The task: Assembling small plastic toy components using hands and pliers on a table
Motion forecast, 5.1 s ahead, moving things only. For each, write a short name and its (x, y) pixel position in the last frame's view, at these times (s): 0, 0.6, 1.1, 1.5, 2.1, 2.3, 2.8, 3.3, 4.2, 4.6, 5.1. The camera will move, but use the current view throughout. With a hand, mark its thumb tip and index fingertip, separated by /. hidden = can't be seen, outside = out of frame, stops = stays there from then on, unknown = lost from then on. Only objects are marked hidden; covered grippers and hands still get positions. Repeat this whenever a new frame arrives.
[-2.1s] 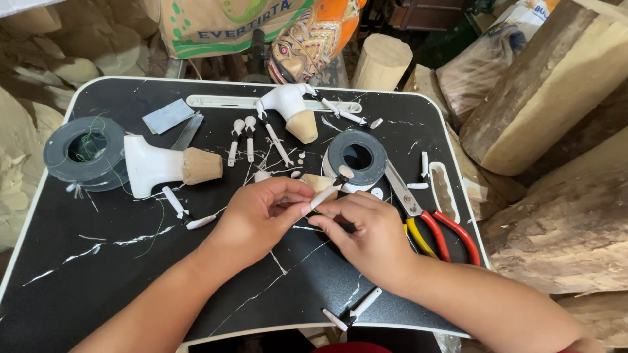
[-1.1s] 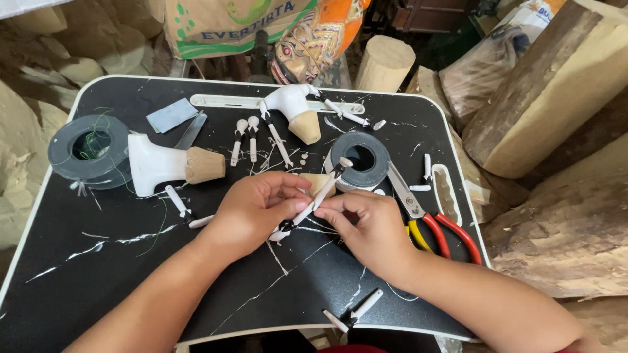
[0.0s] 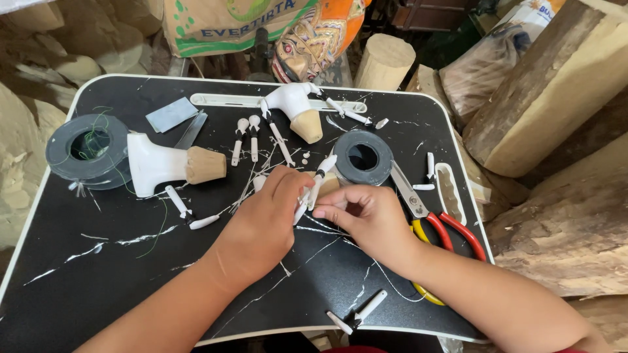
white jointed puppet arm: (315, 191) (317, 197) (319, 199) (325, 193) (320, 194) (316, 190) (326, 202) (321, 194) (313, 210) (314, 215) (314, 217)
piece of white string: (365, 253) (389, 285) (392, 286) (391, 283) (375, 260) (374, 259) (376, 262) (376, 261) (378, 263) (381, 261) (388, 275)
left hand: (291, 193)/(307, 186) (283, 197)/(309, 180) (303, 200)/(313, 185) (309, 199)/(312, 183) (306, 188)/(310, 188) (307, 191)/(311, 191) (305, 191)/(308, 192) (308, 195)/(312, 200) (325, 210)/(325, 207) (305, 195)/(324, 200) (312, 202)/(324, 197)
right hand: (314, 212)/(315, 203) (305, 218)/(298, 208) (314, 213)/(311, 207) (316, 208)/(314, 201) (317, 212)/(318, 204) (319, 209)/(316, 194) (316, 223)/(312, 210) (315, 214)/(318, 205) (341, 206)/(343, 207) (374, 164)/(372, 163) (320, 228)/(323, 221)

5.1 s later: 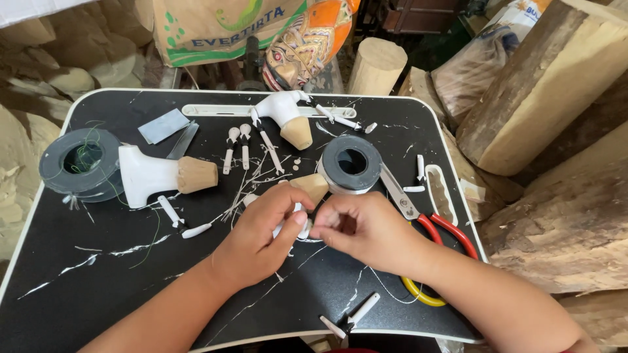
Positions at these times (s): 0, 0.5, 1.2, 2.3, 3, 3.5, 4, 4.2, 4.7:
white jointed puppet arm: (304, 225) (309, 226) (319, 190) (316, 189) (313, 195) (311, 198) stops
piece of white string: (379, 280) (369, 267) (381, 284) (371, 269) (333, 193) (339, 174) (330, 204) stops
left hand: (302, 210)/(314, 205) (307, 211)/(309, 217) (301, 205)/(301, 223) (299, 212)/(296, 220) (301, 202)/(305, 212) (302, 197)/(304, 208) (301, 200)/(301, 209) (300, 197)/(305, 208) (301, 199)/(306, 204)
right hand: (311, 236)/(314, 228) (318, 218)/(323, 186) (325, 196)/(310, 198) (393, 228)/(407, 215) (350, 187)/(343, 186) (352, 170)/(349, 172) (337, 178)/(322, 162) (328, 180)/(314, 167) (342, 171)/(340, 175)

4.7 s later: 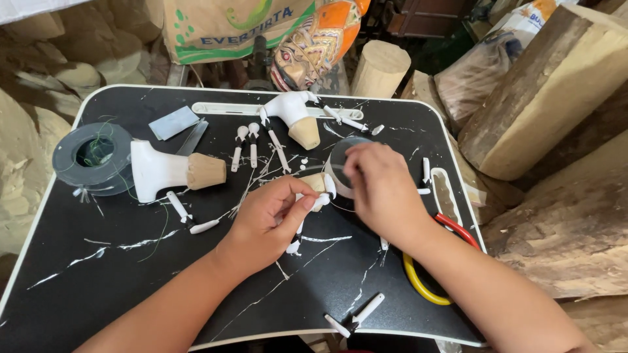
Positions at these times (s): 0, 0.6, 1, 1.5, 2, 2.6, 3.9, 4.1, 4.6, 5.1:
white jointed puppet arm: (322, 200) (322, 199) (321, 200) (321, 201) (323, 201) (319, 206) (319, 212) stops
piece of white string: (341, 206) (371, 196) (341, 217) (337, 207) (333, 200) (353, 237) (359, 201) (360, 203) (361, 212) (358, 213)
left hand: (310, 198)/(316, 203) (309, 197)/(314, 203) (309, 199)/(309, 207) (308, 197)/(313, 204) (312, 201)/(315, 201) (320, 206)/(321, 202) (310, 210)/(309, 212) stops
right hand: (350, 172)/(348, 176) (386, 178)/(372, 181) (382, 193)/(356, 191) (354, 224)/(357, 233) (339, 201)/(335, 202) (329, 206)/(329, 211) (374, 177)/(375, 183) (392, 187)/(385, 188) (398, 207)/(404, 210) (394, 202)/(392, 202)

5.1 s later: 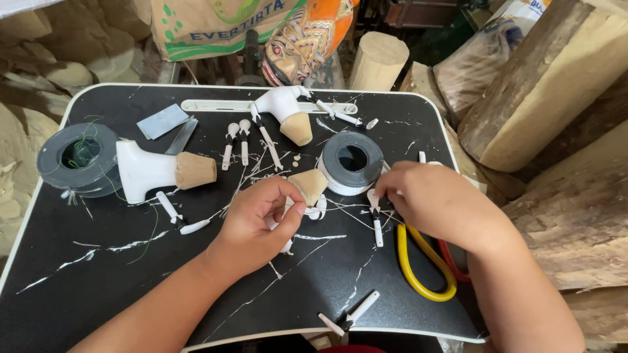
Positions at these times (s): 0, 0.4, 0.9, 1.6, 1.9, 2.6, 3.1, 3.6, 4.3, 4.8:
white jointed puppet arm: (312, 211) (312, 212) (311, 212) (311, 214) (310, 215) (291, 211) (307, 218) (315, 224) (313, 216) (315, 218)
piece of white string: (351, 210) (352, 206) (354, 182) (390, 153) (391, 162) (342, 224) (339, 221) (344, 227) (358, 214) (350, 216)
left hand: (300, 206)/(302, 207) (302, 207)/(304, 207) (300, 206)/(302, 206) (302, 207)/(302, 209) (303, 208)/(304, 206) (280, 189)/(273, 180) (289, 209)/(285, 198) (299, 222)/(295, 231) (299, 221)/(267, 231) (306, 220)/(259, 231)
right hand: (389, 198)/(388, 198) (391, 217)/(400, 215) (388, 193)/(398, 189) (464, 115)/(456, 113) (479, 114)/(475, 121) (303, 226)/(298, 201) (299, 223)/(300, 207) (310, 229)/(306, 215) (335, 219)/(334, 215) (328, 211)/(322, 209)

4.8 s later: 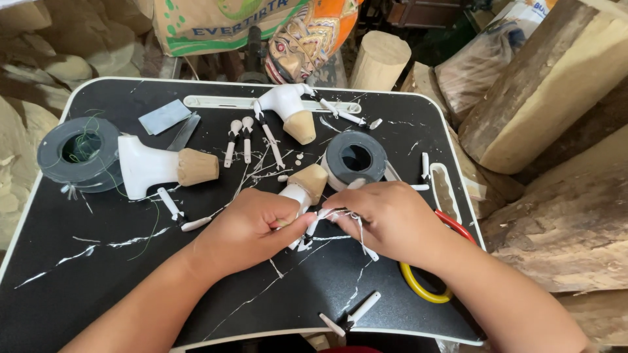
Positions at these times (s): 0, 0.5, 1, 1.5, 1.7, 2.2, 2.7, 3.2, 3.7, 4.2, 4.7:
white jointed puppet arm: (318, 218) (315, 212) (317, 203) (312, 196) (314, 197) (319, 200) (322, 199) (320, 201) (322, 203) stops
piece of white string: (353, 216) (351, 212) (350, 208) (347, 200) (346, 205) (347, 202) (349, 203) (347, 203) (348, 206) (387, 166) (343, 205)
left hand: (309, 220)/(262, 230) (303, 205)/(254, 221) (303, 211)/(263, 229) (300, 219)/(265, 227) (297, 219)/(263, 229) (290, 202)/(256, 225) (264, 206)/(228, 156) (293, 207)/(305, 213) (311, 225)/(312, 217) (316, 217)/(313, 212) (320, 219)/(315, 224)
right hand: (332, 210)/(326, 208) (326, 210)/(322, 202) (328, 204)/(327, 217) (313, 215)/(311, 202) (310, 220)/(311, 208) (315, 220)/(315, 212) (314, 215)/(317, 219) (315, 225)/(315, 217) (315, 225)/(317, 217) (371, 179)/(377, 144) (336, 211)/(334, 211)

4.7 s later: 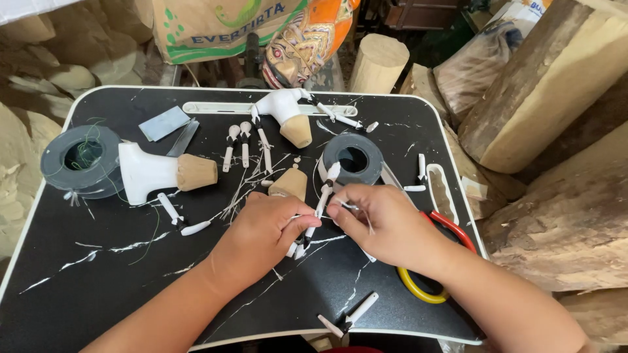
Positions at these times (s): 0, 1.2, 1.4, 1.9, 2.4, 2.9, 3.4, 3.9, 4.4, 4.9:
piece of white string: (339, 206) (351, 201) (350, 202) (353, 201) (350, 204) (352, 213) (350, 214) (348, 217) (344, 211) (317, 220)
left hand: (317, 220)/(313, 225) (311, 227)/(320, 227) (311, 219)/(324, 216) (315, 218)/(319, 224) (316, 221)/(323, 221) (315, 221)/(320, 228) (316, 223)/(329, 211) (315, 224)/(312, 233) (315, 224)/(312, 227) (315, 223)/(307, 233)
right hand: (333, 212)/(331, 212) (327, 216)/(331, 213) (325, 218)/(328, 213) (325, 223)/(327, 214) (323, 222)/(324, 215) (322, 219)/(322, 220) (324, 220)/(322, 222) (323, 221)/(324, 222) (346, 195)/(348, 190) (323, 228)/(322, 196)

